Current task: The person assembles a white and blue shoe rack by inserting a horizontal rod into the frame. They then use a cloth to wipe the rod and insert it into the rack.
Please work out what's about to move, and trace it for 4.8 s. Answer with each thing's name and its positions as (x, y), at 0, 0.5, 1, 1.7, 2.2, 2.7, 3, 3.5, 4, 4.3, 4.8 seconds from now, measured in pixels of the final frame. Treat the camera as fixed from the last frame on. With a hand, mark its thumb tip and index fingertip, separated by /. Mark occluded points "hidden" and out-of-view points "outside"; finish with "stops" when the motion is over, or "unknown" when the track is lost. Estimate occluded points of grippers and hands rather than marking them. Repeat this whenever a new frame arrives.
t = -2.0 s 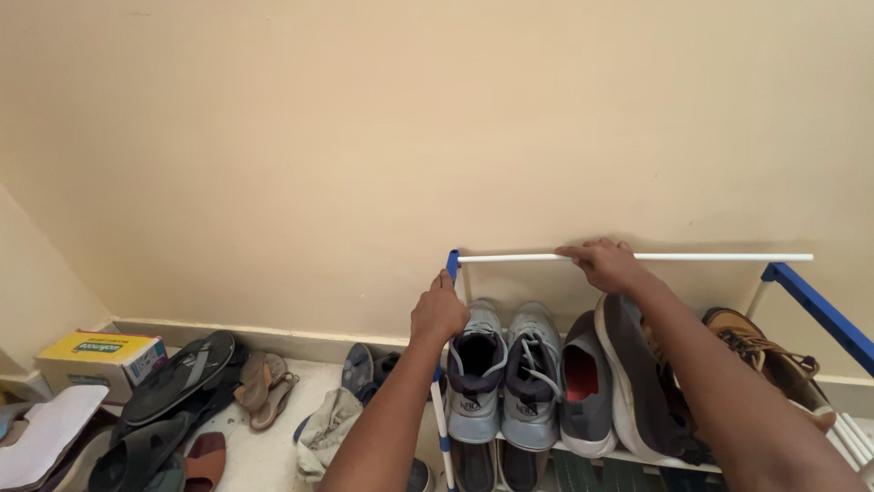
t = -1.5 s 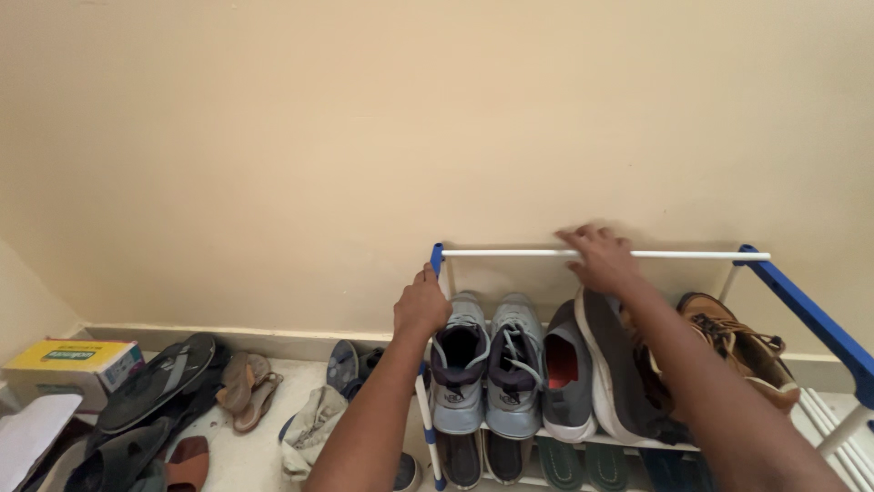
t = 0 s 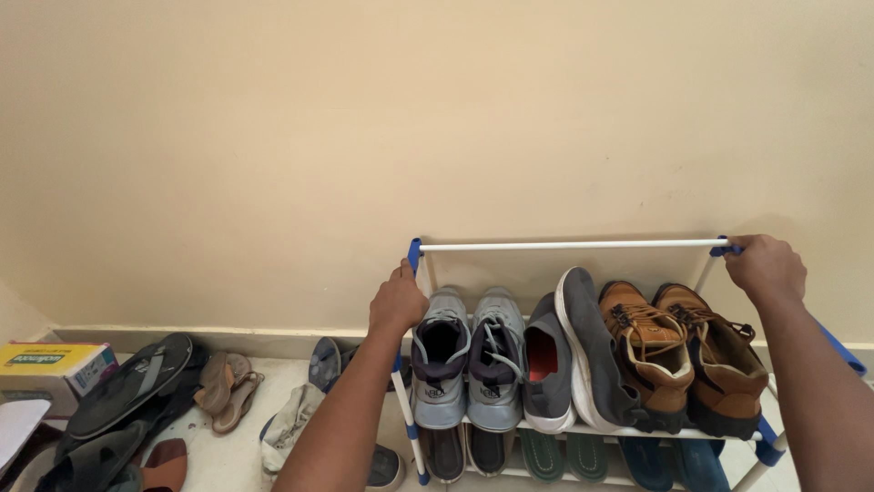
left hand: (411, 293)/(399, 258) (412, 293)/(399, 259) (412, 295)/(401, 260) (432, 284)/(416, 241) (423, 268)/(428, 244) (421, 271)/(416, 241) (427, 264)/(411, 242) (424, 262)/(409, 237) (412, 246)/(411, 240) (411, 250)/(415, 241) (421, 250)/(398, 233)
right hand: (728, 258)/(728, 246) (732, 256)/(725, 255) (727, 258)/(721, 255) (728, 264)/(736, 242) (731, 250)/(727, 241) (726, 259)/(738, 234) (728, 249)/(734, 240) (733, 249)/(745, 234) (739, 237)/(744, 245) (747, 243)/(741, 238) (734, 238)/(738, 241)

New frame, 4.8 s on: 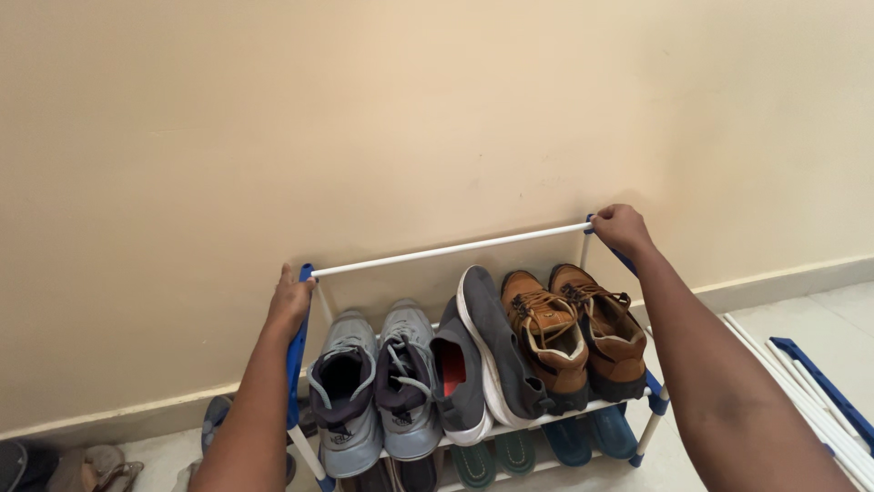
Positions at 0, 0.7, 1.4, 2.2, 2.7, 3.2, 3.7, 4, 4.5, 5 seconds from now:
white plastic rod: hidden hidden hidden hidden hidden hidden hidden hidden (731, 415) (742, 429)
left hand: (313, 274)/(284, 260) (312, 278)/(299, 264) (297, 310)/(281, 302) (317, 333)/(296, 291) (319, 332)/(297, 304) (314, 324)/(297, 288) (300, 324)/(288, 297) (295, 326)/(282, 303) (296, 319)/(290, 291) (303, 320)/(290, 290)
right hand: (592, 218)/(595, 220) (596, 214)/(594, 219) (612, 245)/(616, 237) (603, 260)/(606, 235) (600, 260)/(607, 242) (596, 251)/(608, 246) (663, 244)/(661, 249) (723, 310)/(724, 314) (688, 419)/(701, 394) (727, 434)/(719, 422)

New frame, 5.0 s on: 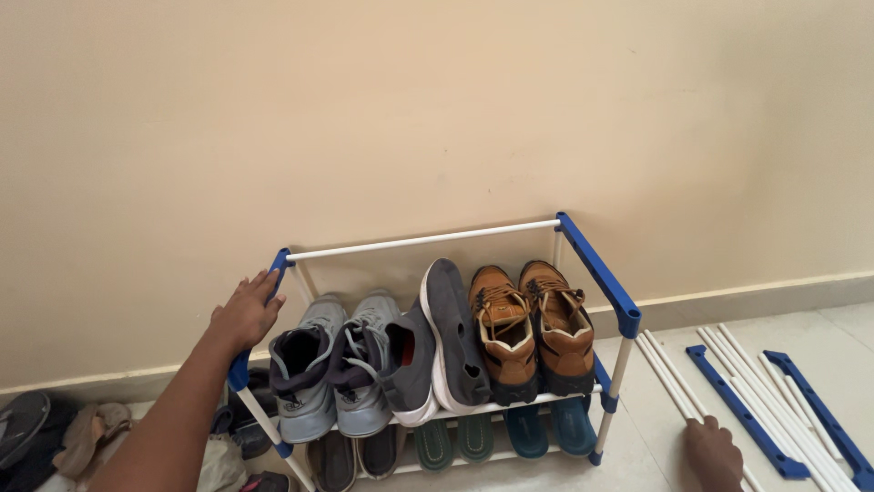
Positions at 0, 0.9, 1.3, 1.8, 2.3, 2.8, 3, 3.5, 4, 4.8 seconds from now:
white plastic rod: (707, 430) (699, 374) (683, 232) (477, 234) (114, 414) outside outside outside outside outside
beige cloth rag: (221, 465) (221, 465) (221, 465) (221, 465) (221, 465) (221, 465) (221, 465) (177, 485) (138, 475) (118, 429)
left hand: (282, 297)/(274, 270) (284, 298)/(275, 271) (282, 286)/(262, 263) (225, 257)/(225, 231) (22, 325)/outside (1, 414)/outside (25, 416)/outside (31, 416)/(9, 367) outside outside
right hand: (691, 434)/(686, 422) (691, 369)/(701, 359) (681, 263)/(690, 248) (458, 299)/(462, 271) (181, 457)/(189, 429) (221, 450)/(225, 431) (231, 472)/(224, 453) outside (203, 372)/(195, 368) (208, 224)/(195, 212)

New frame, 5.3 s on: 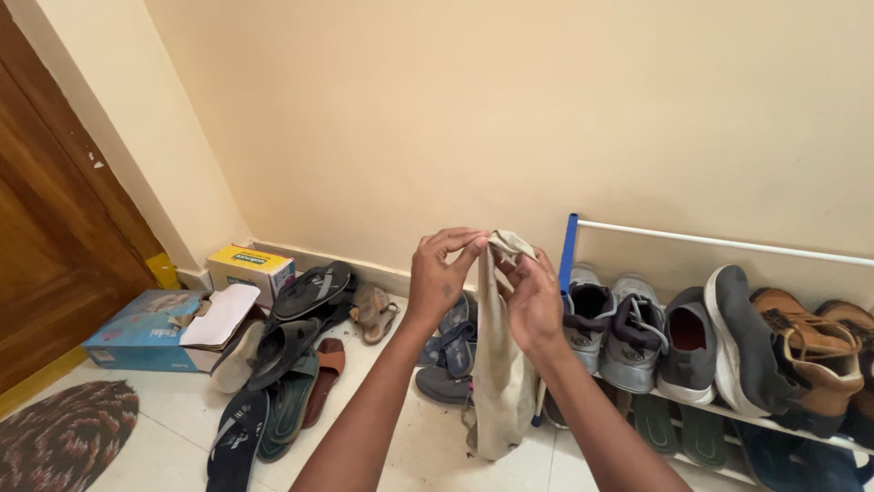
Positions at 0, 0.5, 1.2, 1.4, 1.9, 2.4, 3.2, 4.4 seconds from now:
beige cloth rag: (501, 353) (502, 355) (499, 373) (499, 384) (494, 406) (500, 371) (489, 409) (494, 372)
left hand: (483, 242)/(483, 234) (497, 241)/(494, 230) (504, 242)/(511, 236) (500, 245)/(508, 238) (490, 236)/(498, 235) (492, 239)/(501, 239) (500, 245)/(496, 239) (489, 250)/(498, 245)
right hand: (528, 259)/(517, 245) (508, 254)/(500, 241) (510, 260)/(497, 252) (504, 284)/(493, 279) (490, 315)/(478, 305) (507, 250)/(489, 234) (486, 329)/(479, 327) (493, 270)/(477, 267)

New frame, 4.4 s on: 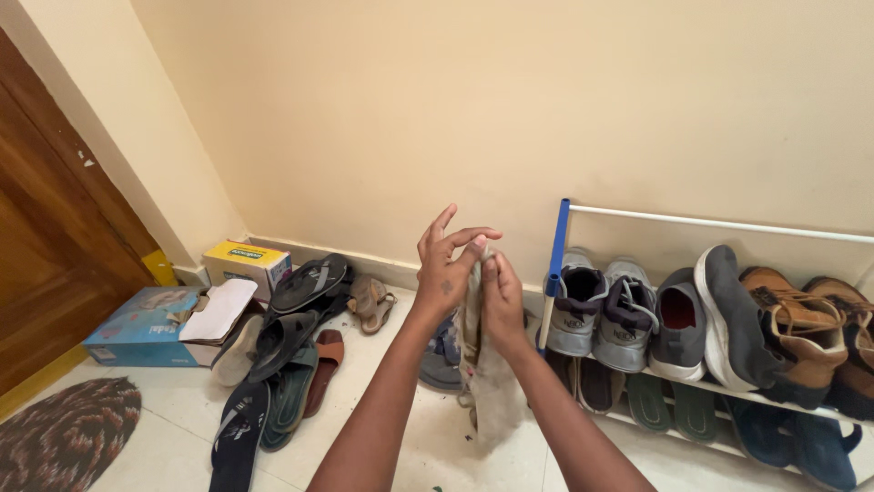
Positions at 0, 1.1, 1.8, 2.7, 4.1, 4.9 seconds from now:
beige cloth rag: (492, 362) (484, 413) (488, 376) stops
right hand: (488, 262)/(472, 259) (481, 351)/(474, 344) (487, 255)/(465, 253) (478, 257)/(460, 255) stops

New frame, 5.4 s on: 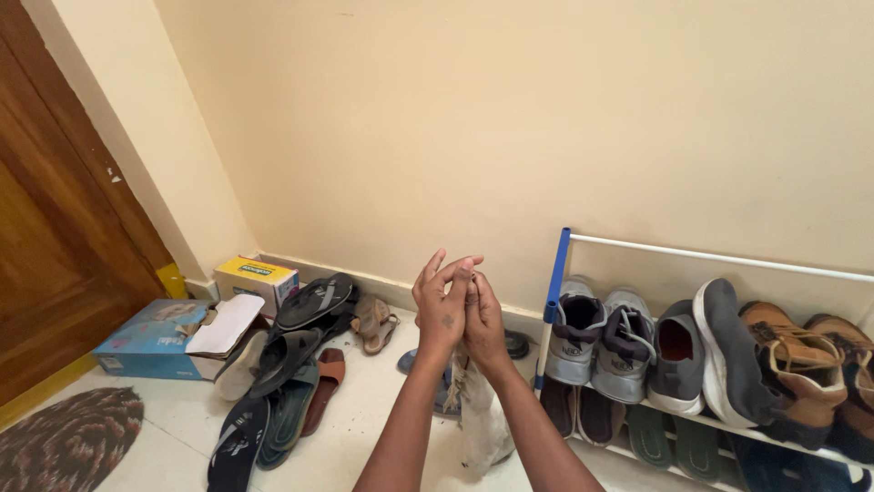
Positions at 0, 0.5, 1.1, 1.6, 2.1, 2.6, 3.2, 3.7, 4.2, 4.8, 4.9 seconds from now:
beige cloth rag: (481, 400) (480, 402) (480, 399) (482, 401) (477, 415) (475, 370) (482, 430) (483, 424) (475, 377) (483, 419) (484, 418)
left hand: (470, 264)/(478, 262) (472, 263)/(479, 262) (474, 261)/(481, 262) (470, 258)/(477, 257) (459, 242)/(476, 245) (469, 251)/(462, 250) (462, 248)/(461, 250) (470, 247)/(466, 246) (478, 252)/(474, 250) (473, 241)/(476, 240) (478, 249)/(472, 241)
right hand: (470, 283)/(452, 277) (470, 283)/(453, 276) (471, 282)/(453, 279) (470, 297)/(457, 296) (467, 330)/(460, 316) (468, 268)/(464, 251) (472, 351)/(474, 332) (477, 346)/(475, 335) (474, 271)/(472, 253) (478, 344)/(472, 335) (478, 342)/(473, 333)

